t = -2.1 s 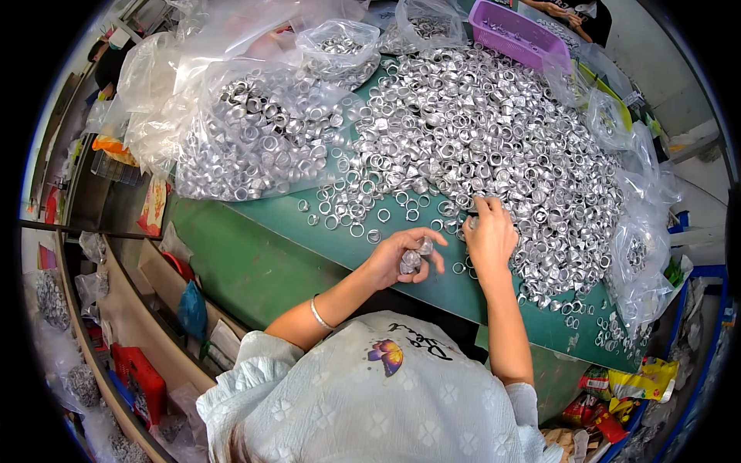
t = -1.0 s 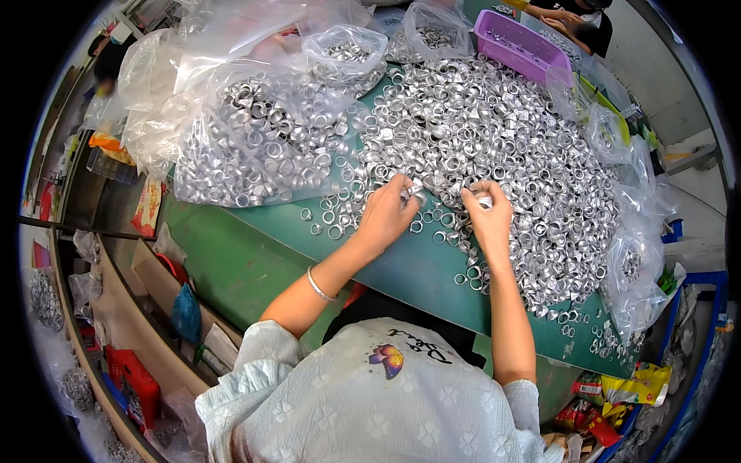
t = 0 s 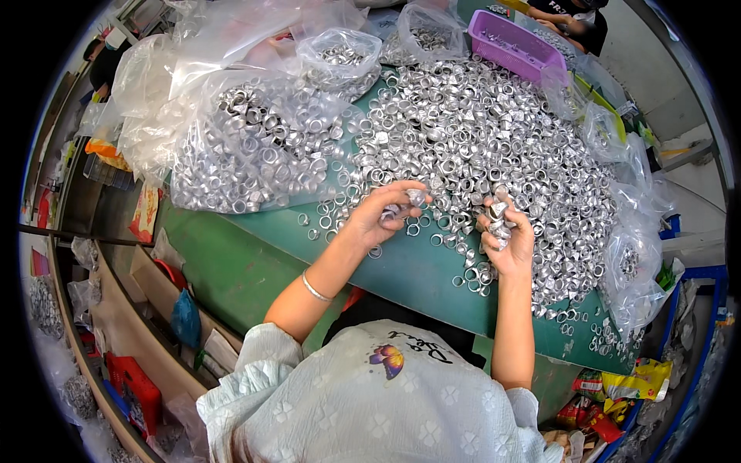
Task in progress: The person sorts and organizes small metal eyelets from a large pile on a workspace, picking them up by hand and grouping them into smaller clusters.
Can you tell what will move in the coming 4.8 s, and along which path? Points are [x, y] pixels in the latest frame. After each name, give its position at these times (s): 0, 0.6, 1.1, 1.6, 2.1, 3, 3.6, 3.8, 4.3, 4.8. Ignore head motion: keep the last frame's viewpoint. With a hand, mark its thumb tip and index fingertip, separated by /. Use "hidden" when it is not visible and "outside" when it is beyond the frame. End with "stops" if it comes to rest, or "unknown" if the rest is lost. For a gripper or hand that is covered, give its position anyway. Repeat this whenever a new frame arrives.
handful of silver metal rings: [401, 205] [432, 190] [435, 187] [439, 231] [468, 235] [428, 208] [220, 100] [225, 101] hidden hidden
handful of silver metal rings: [499, 222] [518, 200] [532, 182] [493, 227] [480, 233] hidden hidden hidden hidden hidden
left hand: [408, 194]/[422, 187] [441, 196]/[435, 178] [440, 193]/[430, 179] [441, 209]/[460, 208] [452, 215]/[465, 204] [416, 192]/[432, 193] [222, 82]/[217, 84] [238, 86]/[229, 83] [263, 88]/[237, 83] [278, 99]/[251, 82]
right hand: [508, 209]/[497, 189] [501, 178]/[507, 169] [519, 177]/[514, 173] [500, 209]/[486, 202] [473, 226]/[481, 215] [415, 228]/[442, 189] [403, 238]/[414, 208] [398, 241]/[403, 212] [400, 247]/[403, 225] [440, 241]/[444, 227]

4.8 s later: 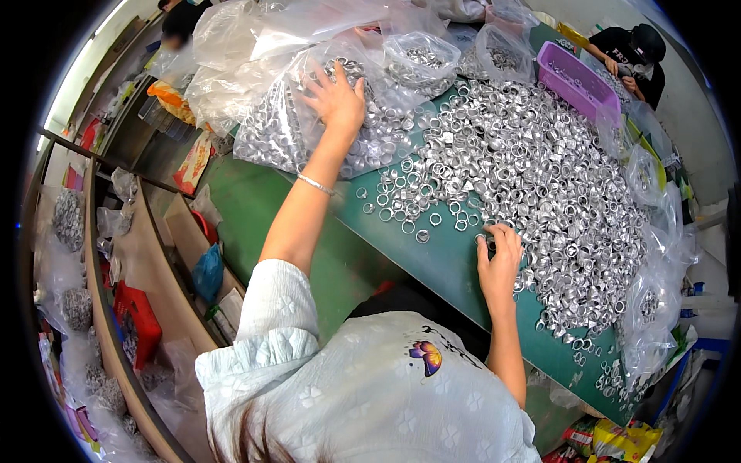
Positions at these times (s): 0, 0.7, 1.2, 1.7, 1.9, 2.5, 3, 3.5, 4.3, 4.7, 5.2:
handful of silver metal rings: hidden hidden hidden hidden hidden [484, 143] [484, 163] [484, 186] [476, 183] [472, 182] [497, 188]
handful of silver metal rings: hidden hidden [517, 212] [532, 204] [538, 200] [555, 190] [556, 208] [556, 227] [554, 226] [582, 259] [596, 292]
left hand: [359, 82]/[338, 61] [364, 108]/[353, 81] [439, 147]/[440, 120] [493, 192]/[509, 172] [485, 199]/[502, 182] [477, 145]/[493, 138] [487, 221]/[492, 204] [495, 187]/[493, 188] [484, 193]/[490, 177] [484, 167]/[492, 182] [507, 177]/[510, 167]
right hand: [482, 242]/[488, 230] [479, 204]/[483, 198] [520, 212]/[517, 207] [549, 173]/[553, 176] [557, 173]/[559, 177] [550, 172]/[541, 188] [555, 192]/[561, 192] [562, 211]/[555, 214] [551, 224]/[550, 215] [591, 258]/[593, 228] [591, 274]/[589, 273]

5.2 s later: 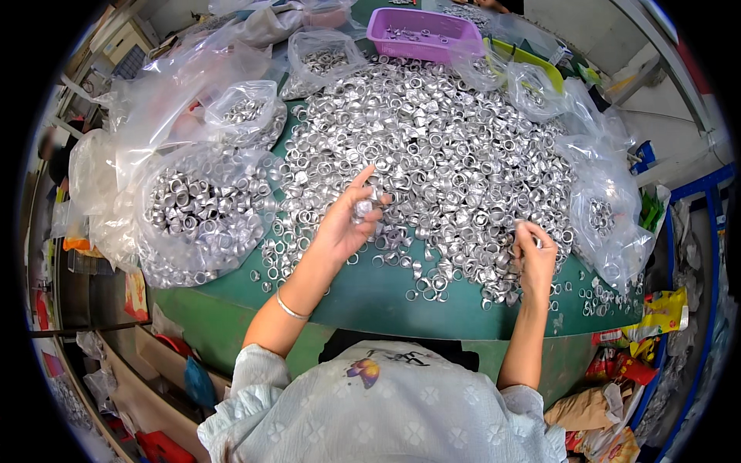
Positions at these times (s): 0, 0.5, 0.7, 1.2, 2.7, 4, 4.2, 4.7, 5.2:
handful of silver metal rings: [368, 204] hidden hidden hidden [443, 268] [216, 168] hidden hidden hidden
handful of silver metal rings: [531, 241] [529, 236] [526, 245] [522, 264] hidden hidden hidden hidden hidden
left hand: [369, 190]/[375, 171] [437, 199]/[441, 179] [436, 197]/[439, 176] [434, 196]/[432, 188] [416, 248]/[427, 237] [201, 182]/[186, 162] [220, 194]/[204, 181] [207, 243]/[202, 252] [222, 270]/[231, 277]
right hand: [517, 227]/[515, 224] [524, 221]/[518, 224] [540, 222]/[517, 227] [507, 260]/[507, 249] [440, 261]/[462, 236] [216, 162]/[219, 148] [251, 171]/[252, 153] [287, 149]/[297, 122] [278, 161]/[292, 172]

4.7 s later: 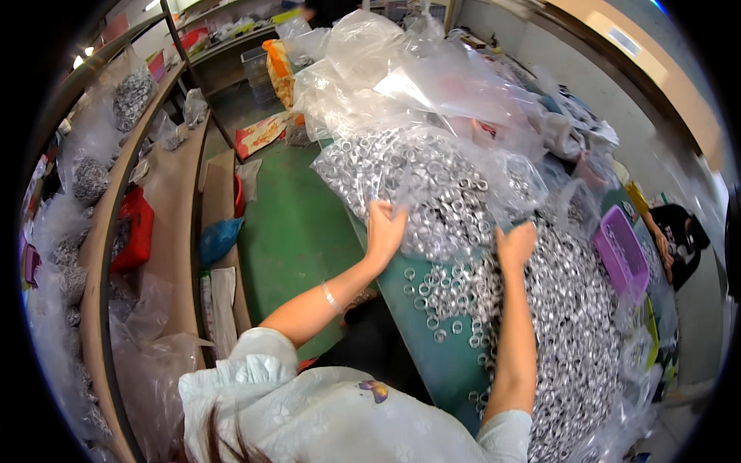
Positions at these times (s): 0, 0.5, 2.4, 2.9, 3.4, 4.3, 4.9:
large clear plastic bag of metal rings: [411, 194] [403, 194] [399, 159] [405, 170] [417, 161] stops
left hand: [404, 211]/[388, 208] [407, 245]/[405, 256] [394, 201]/[390, 213] [468, 243]/[491, 218] [439, 208]/[443, 205] [517, 349]/[530, 341] [518, 332]/[525, 324]
right hand: [501, 230]/[525, 224] [492, 230]/[489, 245] [506, 218]/[510, 237] [504, 223]/[509, 240] [475, 325]/[499, 304] [527, 353]/[536, 357] [526, 363]/[537, 361]

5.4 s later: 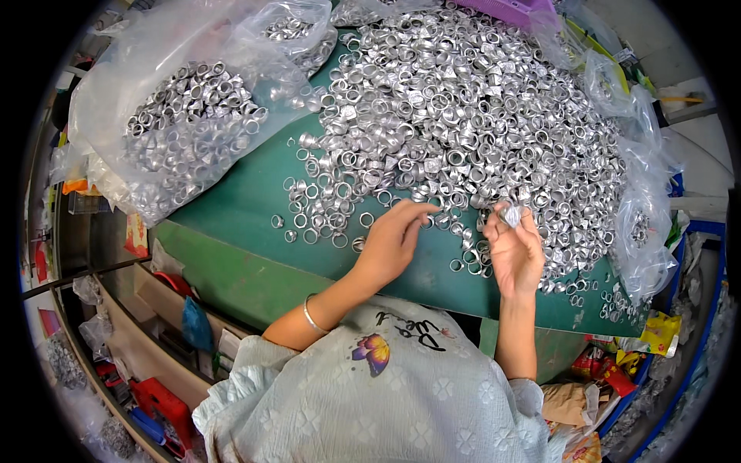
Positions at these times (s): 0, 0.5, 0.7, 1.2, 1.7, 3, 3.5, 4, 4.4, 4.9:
handful of silver metal rings: hidden hidden hidden [366, 184] [365, 144] [291, 149] [314, 193] [332, 145] [180, 72] hidden
handful of silver metal rings: [511, 215] [509, 200] [509, 195] [459, 165] [440, 151] [363, 137] [364, 140] hidden hidden hidden
left hand: [424, 223]/[433, 212] [428, 172]/[436, 152] [426, 176]/[431, 158] [382, 169]/[388, 171] [386, 142]/[386, 140] [300, 144]/[301, 142] [298, 166]/[329, 165] [316, 126]/[334, 118] [170, 71]/[177, 62] [288, 157]/[286, 133]
right hand: [517, 223]/[513, 204] [479, 177]/[489, 170] [507, 188]/[503, 178] [446, 161]/[450, 149] [434, 153]/[437, 139] [350, 140]/[347, 131] [351, 143]/[356, 150] [304, 142]/[313, 120] [266, 77]/[267, 64] [356, 198]/[351, 171]

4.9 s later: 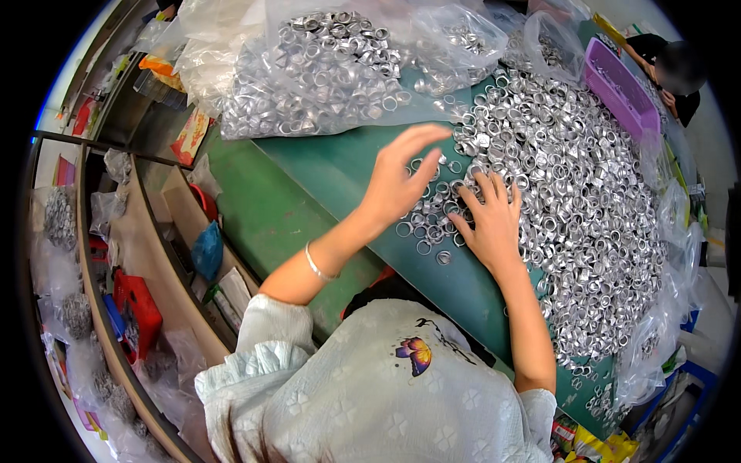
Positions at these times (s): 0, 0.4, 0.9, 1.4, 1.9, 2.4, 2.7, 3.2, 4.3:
handful of silver metal rings: hidden hidden hidden [459, 188] [484, 210] [449, 202] [473, 226] [471, 231] [509, 226]
handful of silver metal rings: hidden hidden hidden [533, 240] [545, 247] [557, 254] [523, 266] [528, 275] hidden
left hand: [433, 151]/[441, 130] [450, 237]/[451, 202] [467, 207]/[475, 190] [463, 179]/[475, 180] [485, 220]/[476, 209] [464, 206]/[473, 204] [466, 240]/[477, 233] [466, 251]/[463, 233] [504, 226]/[507, 219]
right hand: [456, 215]/[464, 190] [474, 255]/[484, 238] [522, 274]/[533, 266] [529, 240]/[529, 236] [505, 216]/[513, 217] [557, 247]/[553, 232] [509, 259]/[510, 255] [516, 267]/[522, 273] [529, 242]/[532, 242]

